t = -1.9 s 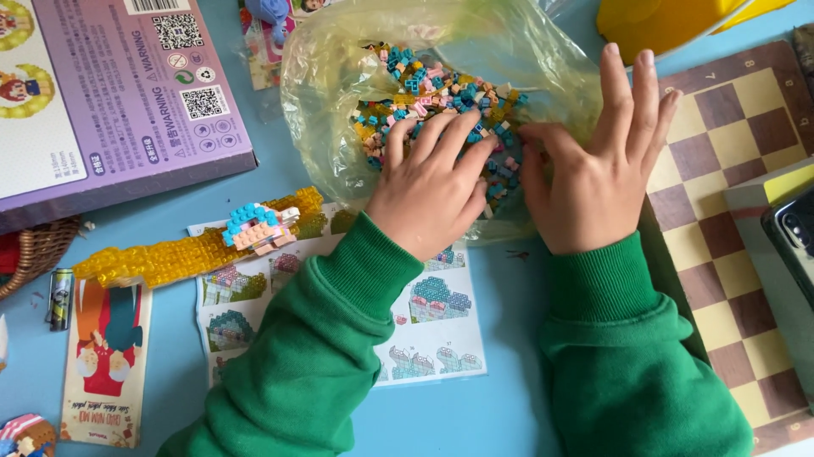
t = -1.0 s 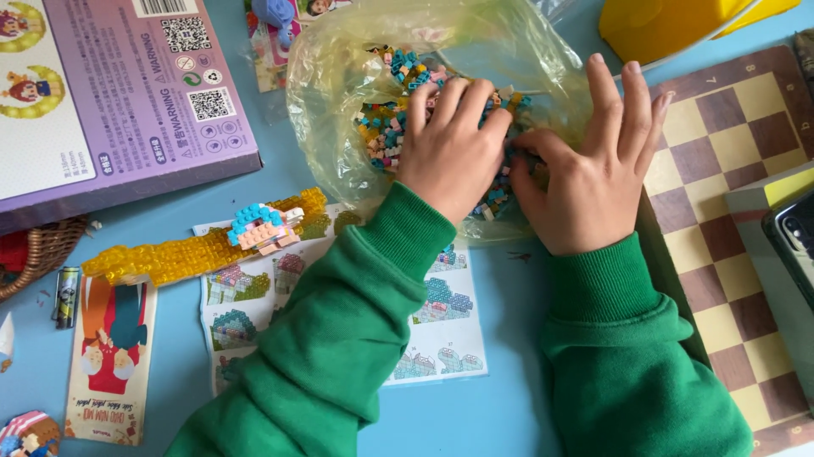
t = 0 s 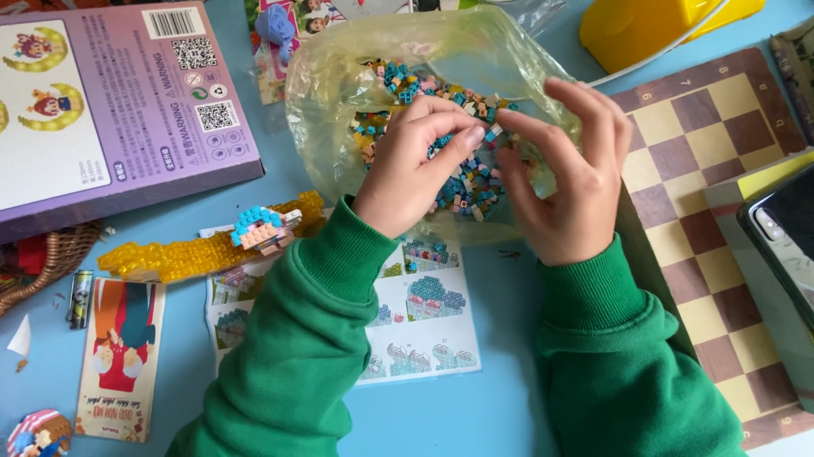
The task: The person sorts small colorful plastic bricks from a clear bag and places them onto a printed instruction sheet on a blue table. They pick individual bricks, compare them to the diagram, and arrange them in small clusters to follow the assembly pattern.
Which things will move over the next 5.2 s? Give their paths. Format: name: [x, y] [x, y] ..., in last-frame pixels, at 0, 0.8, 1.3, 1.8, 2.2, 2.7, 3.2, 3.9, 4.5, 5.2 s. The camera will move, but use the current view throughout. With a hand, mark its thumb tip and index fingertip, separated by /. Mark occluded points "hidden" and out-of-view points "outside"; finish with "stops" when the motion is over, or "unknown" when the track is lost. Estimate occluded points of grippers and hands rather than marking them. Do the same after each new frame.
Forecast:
small teal brick: [488, 131] [475, 156] hidden hidden hidden hidden hidden hidden hidden hidden
left hand: [475, 133]/[483, 127] [472, 160]/[472, 144] [459, 182]/[444, 172] [454, 171]/[445, 164] [447, 173]/[446, 167] [425, 187]/[419, 136] [432, 213]/[417, 161] [423, 222]/[409, 169] [392, 224]/[401, 205] [387, 223]/[394, 196]
right hand: [508, 138]/[504, 114] [475, 159]/[489, 148] unknown

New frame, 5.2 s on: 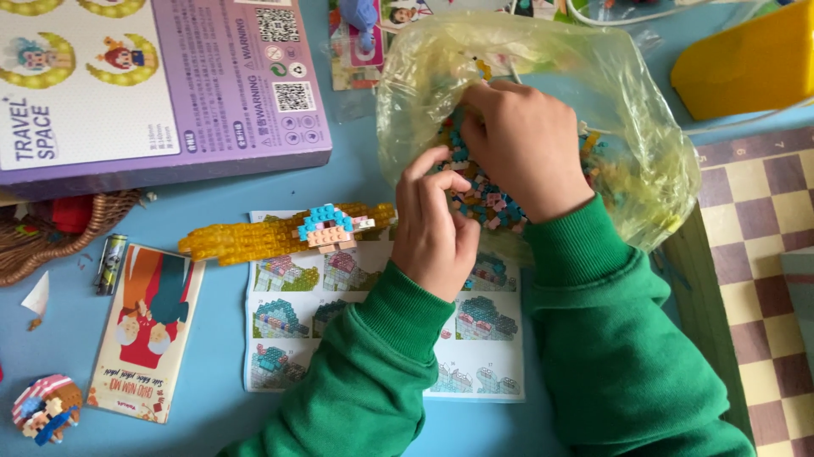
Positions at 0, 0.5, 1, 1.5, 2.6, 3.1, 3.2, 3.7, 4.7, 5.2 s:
small teal brick: hidden hidden hidden hidden [495, 190] [507, 199] [510, 200] [519, 217] hidden hidden
left hand: [446, 220]/[463, 194] [444, 220]/[457, 187] [443, 219]/[450, 158] [444, 218]/[443, 151] [477, 205]/[487, 180] [482, 206]/[480, 167] [492, 210]/[494, 179] [514, 225]/[507, 211] [444, 217]/[463, 199] [439, 216]/[460, 206]
right hand: [481, 110]/[482, 127] [504, 141]/[485, 128] [520, 147]/[520, 140] [486, 138]/[490, 124] [489, 191]/[502, 177] [531, 194]/[539, 189] [518, 203]/[524, 198] [529, 218]/[521, 218] [446, 122]/[440, 120] [493, 149]/[496, 150]

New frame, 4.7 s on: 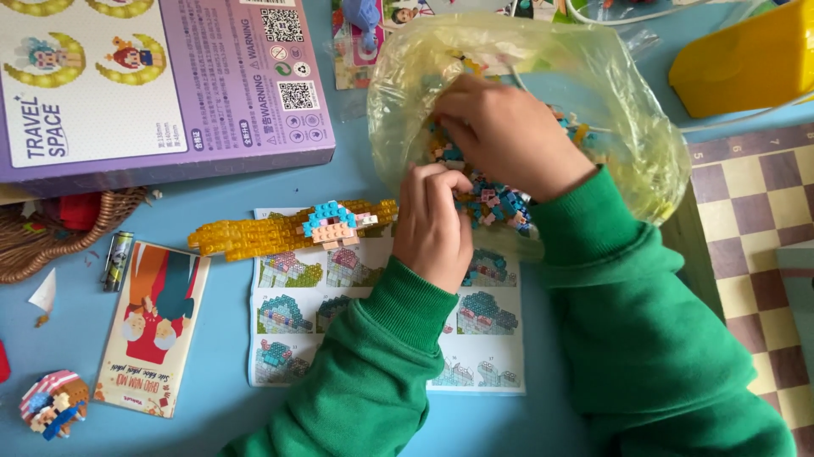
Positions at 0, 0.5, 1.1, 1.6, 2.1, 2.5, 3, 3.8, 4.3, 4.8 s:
right hand: [443, 118]/[438, 115] [490, 144]/[493, 145] [489, 150]/[489, 144] [480, 142]/[476, 126] [475, 147]/[491, 136] [462, 148]/[454, 145] [464, 164]/[468, 155] [471, 123]/[457, 115] [474, 132]/[468, 132] [456, 140]/[454, 119]

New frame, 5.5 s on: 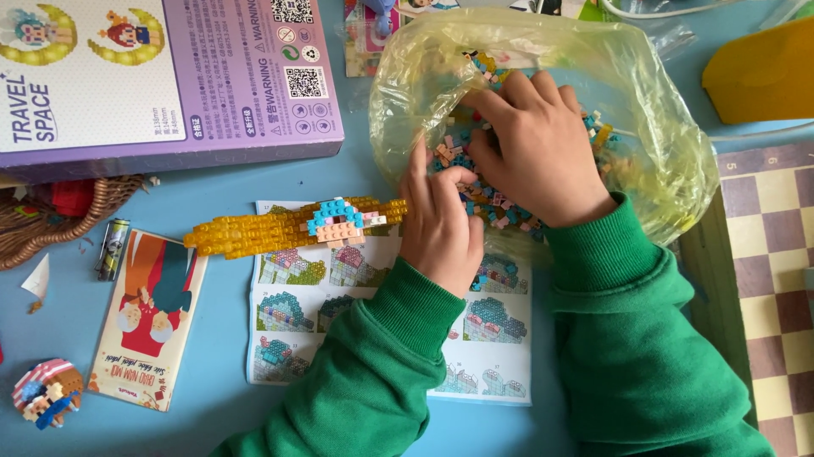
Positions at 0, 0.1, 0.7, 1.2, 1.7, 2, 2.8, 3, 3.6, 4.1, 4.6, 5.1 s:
left hand: [455, 215]/[467, 187] [456, 215]/[467, 188] [455, 214]/[475, 160] [455, 209]/[494, 163] [455, 260]/[469, 241] [460, 264]/[474, 244] [453, 266]/[466, 240] [454, 267]/[465, 236] [456, 272]/[465, 233] stops
right hand: [482, 126]/[472, 106] [480, 127]/[471, 106] [487, 197]/[485, 152] [515, 177]/[503, 144] [511, 189]/[510, 172] [506, 172]/[505, 159] [507, 199]/[505, 180] [512, 197]/[508, 189] [504, 224]/[511, 196] [464, 205]/[460, 165] [487, 190]/[488, 149] [514, 196]/[558, 132]

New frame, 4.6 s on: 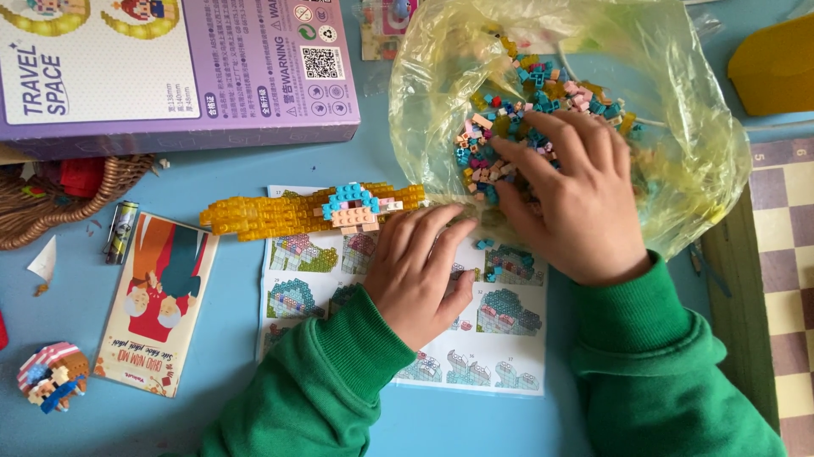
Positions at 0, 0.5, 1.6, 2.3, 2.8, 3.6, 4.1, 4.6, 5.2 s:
left hand: [466, 266]/[471, 221] [467, 266]/[471, 222] [464, 270]/[481, 231] [465, 269]/[475, 237] [463, 268]/[475, 237] [490, 269]/[511, 241] [513, 223]/[529, 189] [536, 235]/[566, 208] [548, 251]/[586, 233]
right hand: [499, 179]/[500, 137] [525, 186]/[572, 121] [579, 218]/[586, 209] [510, 226]/[516, 201] [508, 227]/[513, 202] [574, 257]/[582, 244] [577, 259]/[576, 243] [618, 232]/[606, 206] [603, 231]/[604, 201]

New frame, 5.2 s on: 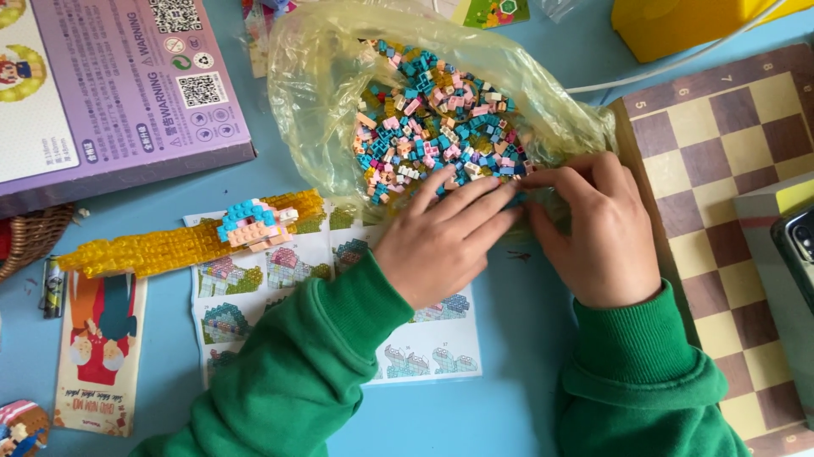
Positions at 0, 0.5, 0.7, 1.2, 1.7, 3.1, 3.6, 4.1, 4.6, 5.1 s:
yellow translucent plastic bag of mini bricks: [436, 117] [436, 117] [436, 117] [436, 117] [436, 117] [454, 91] [465, 90] [456, 95] stops
left hand: [483, 234]/[513, 211] [467, 231]/[489, 196] [467, 230]/[485, 199] [460, 228]/[470, 211] [463, 231]/[468, 215] [427, 160]/[472, 159] [428, 160]/[464, 164] [464, 161]/[488, 152] [446, 166]/[459, 142] [452, 169]/[465, 144]
right hand: [535, 205]/[529, 176] [522, 199]/[528, 175] [524, 198]/[529, 176] [510, 200]/[495, 182] [525, 183]/[530, 165] [577, 95]/[607, 79] [578, 129]/[555, 92] [557, 132]/[539, 101] [590, 175]/[623, 115] [537, 132]/[525, 120]

